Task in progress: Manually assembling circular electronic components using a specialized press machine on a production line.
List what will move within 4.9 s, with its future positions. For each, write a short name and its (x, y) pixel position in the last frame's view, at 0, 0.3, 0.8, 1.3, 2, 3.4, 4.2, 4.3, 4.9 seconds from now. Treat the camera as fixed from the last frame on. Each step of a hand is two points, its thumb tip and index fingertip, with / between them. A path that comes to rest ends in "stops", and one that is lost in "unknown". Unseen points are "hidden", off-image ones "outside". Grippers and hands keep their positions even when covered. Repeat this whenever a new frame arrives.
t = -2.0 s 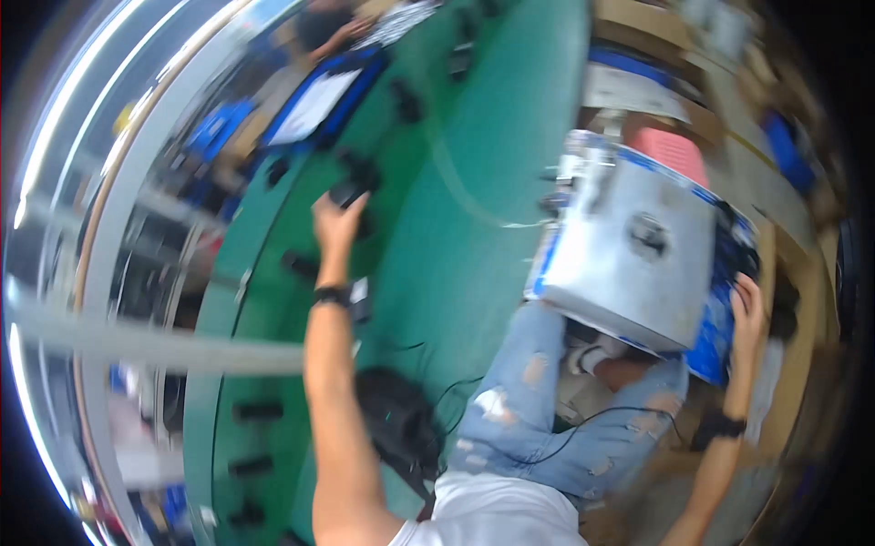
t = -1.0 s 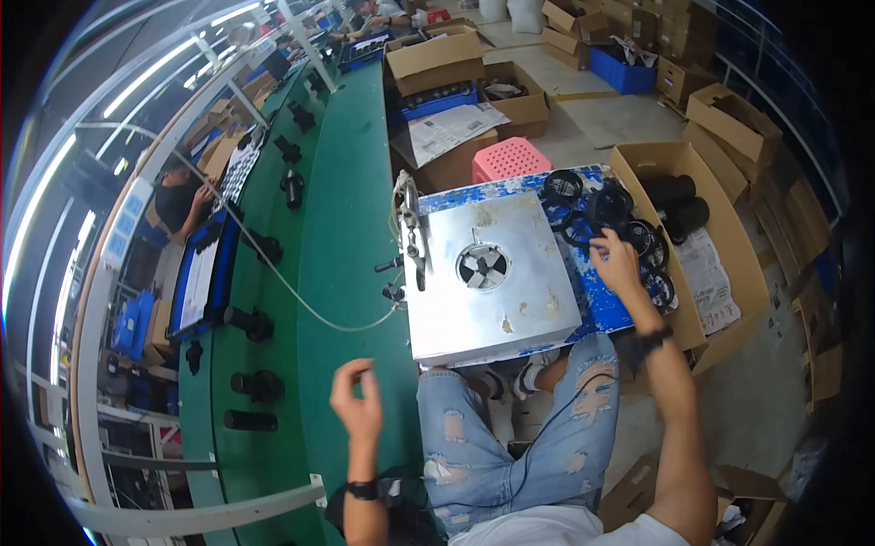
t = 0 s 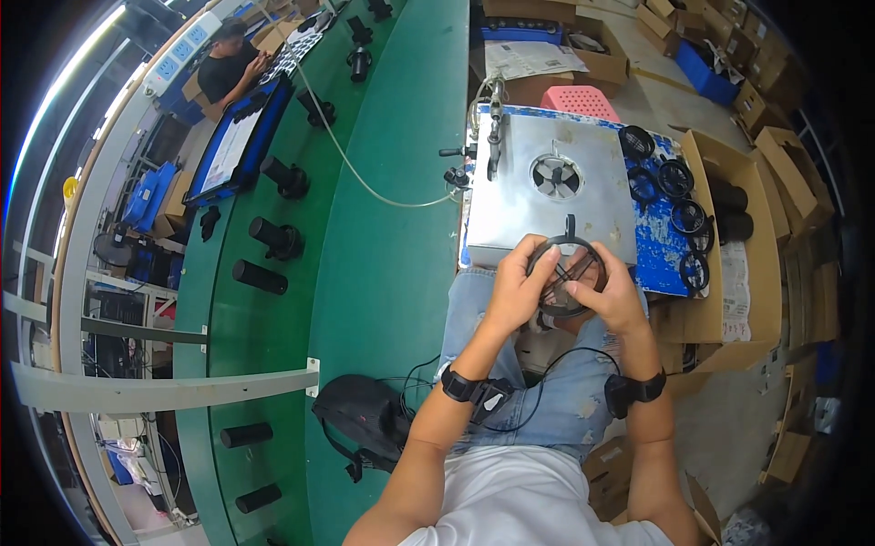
black cylindrical housing: (260, 277) (260, 277) (260, 277) (260, 277) (260, 277) (260, 277) (253, 230) (265, 218) (349, 245)
black plastic ring: (566, 276) (567, 253) (566, 165) (555, 170) (528, 159) (562, 171) (554, 171) stops
black press lever handle: (450, 152) (450, 152) (450, 152) (450, 152) (410, 155) hidden (446, 148) stops
left hand: (553, 252)/(553, 255) (566, 264)/(556, 230) (549, 169)/(548, 144) (531, 163)/(543, 144) (396, 136)/(389, 144) (556, 205)/(543, 199) (283, 229)/(268, 205) (289, 228)/(272, 207) (371, 245)/(365, 203)
right hand: (570, 282)/(573, 261) (571, 258)/(577, 242) (572, 178)/(576, 158) (556, 192)/(578, 161) (522, 196)/(546, 137) (565, 166)/(567, 159) (611, 179)/(615, 185) (610, 182)/(613, 187) (566, 194)/(563, 192)

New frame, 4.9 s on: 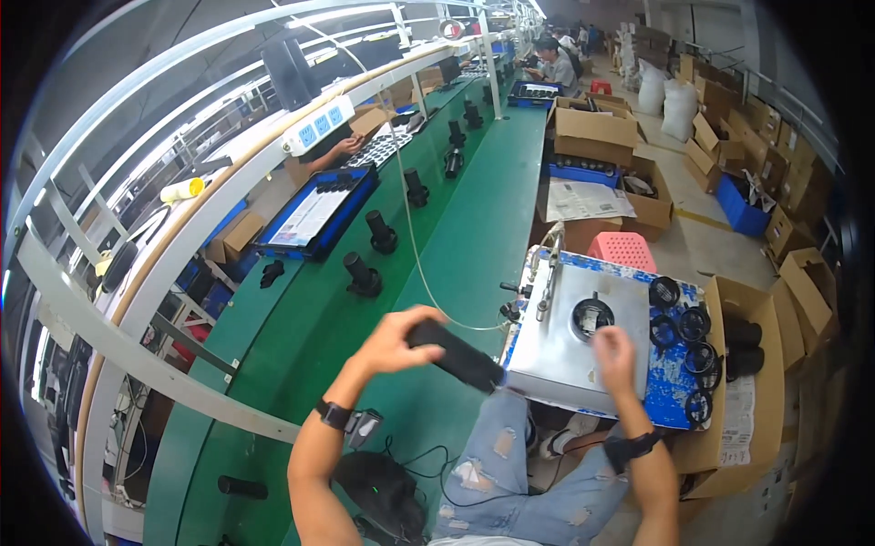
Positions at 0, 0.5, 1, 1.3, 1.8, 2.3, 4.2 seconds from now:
black cylindrical housing: (455, 355) (623, 391) (634, 381) (632, 381) (600, 292) (583, 297) (600, 301)
left hand: (439, 354)/(441, 319) (581, 425)/(579, 391) (591, 416)/(589, 379) (595, 412)/(604, 401) (543, 428)/(551, 426) (514, 419)/(529, 416) (511, 292)/(512, 289)
right hand: (597, 341)/(595, 338) (608, 399)/(609, 373) (670, 384)/(654, 346) (685, 396)/(672, 351) (604, 291)/(609, 274) (587, 301)/(593, 284) (594, 308)/(596, 290)

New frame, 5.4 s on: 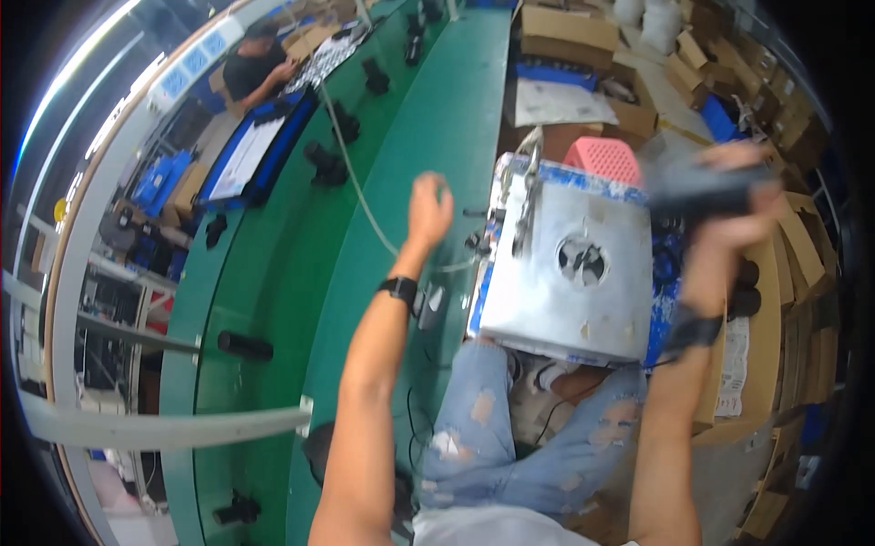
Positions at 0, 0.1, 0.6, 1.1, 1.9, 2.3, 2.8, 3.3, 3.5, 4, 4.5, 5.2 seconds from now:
black cylindrical housing: (711, 191) (724, 140) (331, 243) (289, 267) (303, 256) stops
black plastic ring: (659, 195) (683, 154) (355, 252) (306, 278) (318, 264) stops
black plastic ring: (704, 357) (704, 357) (704, 357) (704, 357) (679, 368) (603, 425) (587, 403) (567, 395) (577, 392) (599, 335) (598, 253) (594, 256)
left hand: (457, 190)/(452, 179) (437, 166)/(436, 154) (351, 240)/(318, 223) (292, 256)/(269, 265) (474, 356)/(476, 347) (568, 387)/(582, 371) (561, 422)/(577, 399) (547, 382)/(545, 379) (557, 379)/(558, 379) (596, 334)/(591, 296) (583, 251)/(584, 228) (579, 251)/(581, 225)
right hand: (729, 208)/(708, 173) (741, 140)/(726, 107) (589, 386)/(593, 345) (669, 336)/(677, 324) (660, 378)/(680, 374) (601, 446)/(623, 423) (630, 412)/(616, 368) (569, 401)/(580, 380) (579, 389)/(590, 372) (602, 336)/(613, 319) (601, 260)/(608, 234) (582, 282)/(610, 228)

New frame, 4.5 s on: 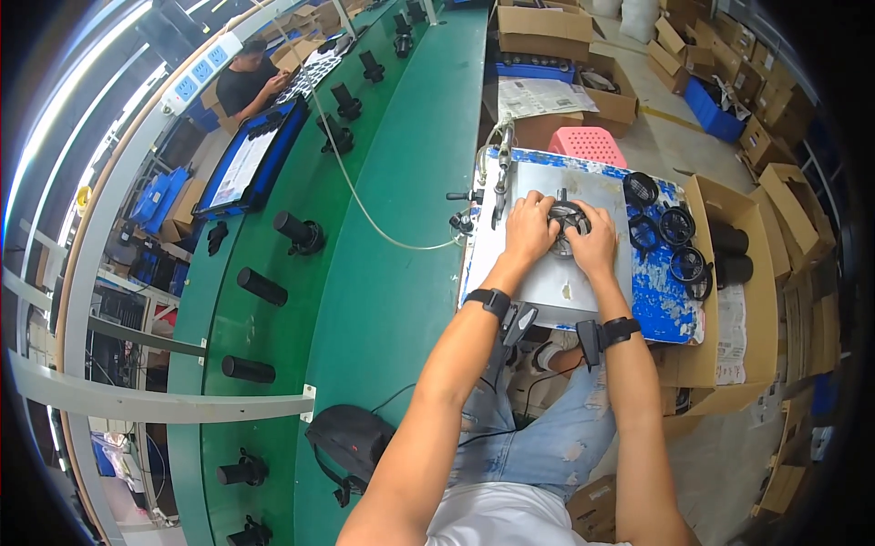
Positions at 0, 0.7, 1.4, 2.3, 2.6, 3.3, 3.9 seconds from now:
black cylindrical housing: (261, 287) (261, 287) (261, 287) (261, 287) (261, 287) (261, 287) (265, 250)
left hand: (552, 222)/(551, 202) (549, 224)/(549, 199) (491, 212)/(483, 193) (550, 243)/(551, 224) (560, 257)/(551, 241) (522, 252)/(518, 232) (286, 248)/(263, 226)
right hand: (571, 229)/(574, 204) (555, 251)/(576, 199) (549, 248)/(580, 201) (560, 220)/(570, 202) (568, 226)/(573, 216) (593, 210)/(603, 216) (621, 221)/(618, 227)

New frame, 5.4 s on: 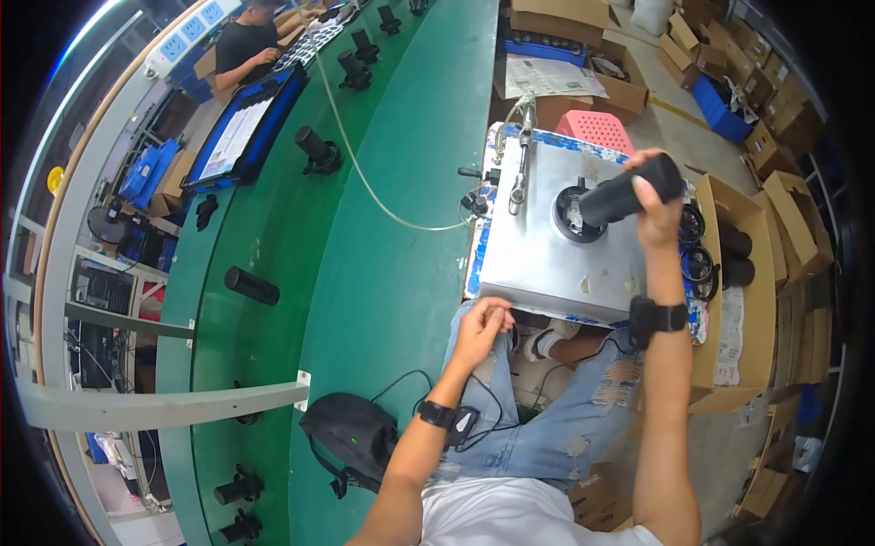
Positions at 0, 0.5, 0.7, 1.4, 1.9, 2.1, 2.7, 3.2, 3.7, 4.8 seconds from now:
black cylindrical housing: (629, 191) (588, 189) (578, 191) (587, 190) (587, 187) (587, 186) (593, 181) (413, 283) (254, 307) (263, 299)
black plastic ring: (578, 214) (578, 214) (578, 214) (578, 214) (578, 214) (578, 214) (576, 207) (440, 295) (271, 316) (283, 309)
black plastic ring: (687, 223) (687, 223) (687, 223) (687, 223) (687, 223) (687, 223) (687, 223) (687, 223) (687, 223) (649, 336)
left hand: (503, 310)/(510, 305) (502, 306)/(510, 305) (503, 311)/(511, 308) (502, 312)/(511, 310) (471, 210)/(476, 209) (464, 170)/(464, 161) (448, 176)/(451, 166) (460, 288)/(418, 233) (257, 289)/(240, 296) (619, 331)/(617, 294)
right hand: (638, 189)/(644, 157) (571, 186)/(589, 173) (574, 192)/(577, 172) (583, 201)/(587, 175) unknown

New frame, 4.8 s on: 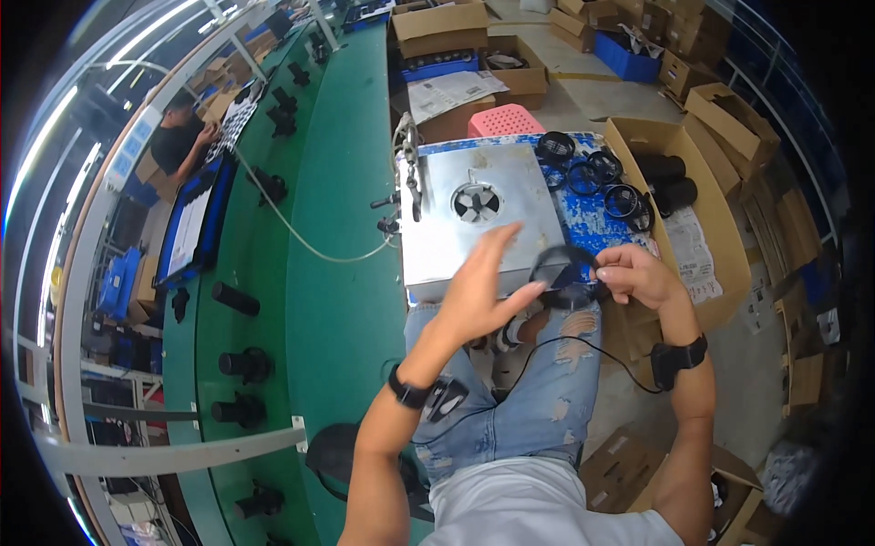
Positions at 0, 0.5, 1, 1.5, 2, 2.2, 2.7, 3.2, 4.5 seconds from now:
black plastic ring: (566, 276) (504, 284) (496, 273) (485, 206) (480, 198) (476, 200) (477, 199) (479, 201) (442, 205)
black press lever handle: (380, 203) (380, 203) (380, 203) (380, 203) (380, 203) (380, 203) (380, 203) (380, 203) (365, 213)
left hand: (524, 280)/(512, 250) (501, 264)/(498, 279) (496, 267)/(487, 264) (484, 223)/(471, 191) (472, 200)/(462, 177) (464, 193)/(464, 177) (475, 209)/(461, 184) (473, 210)/(460, 185) (382, 187)/(379, 197)
right hand: (599, 264)/(595, 271) (542, 253)/(531, 242) (509, 277)/(509, 250) (490, 218)/(493, 195) (488, 203)/(489, 177) (475, 220)/(493, 179) (476, 229)/(491, 173) stops

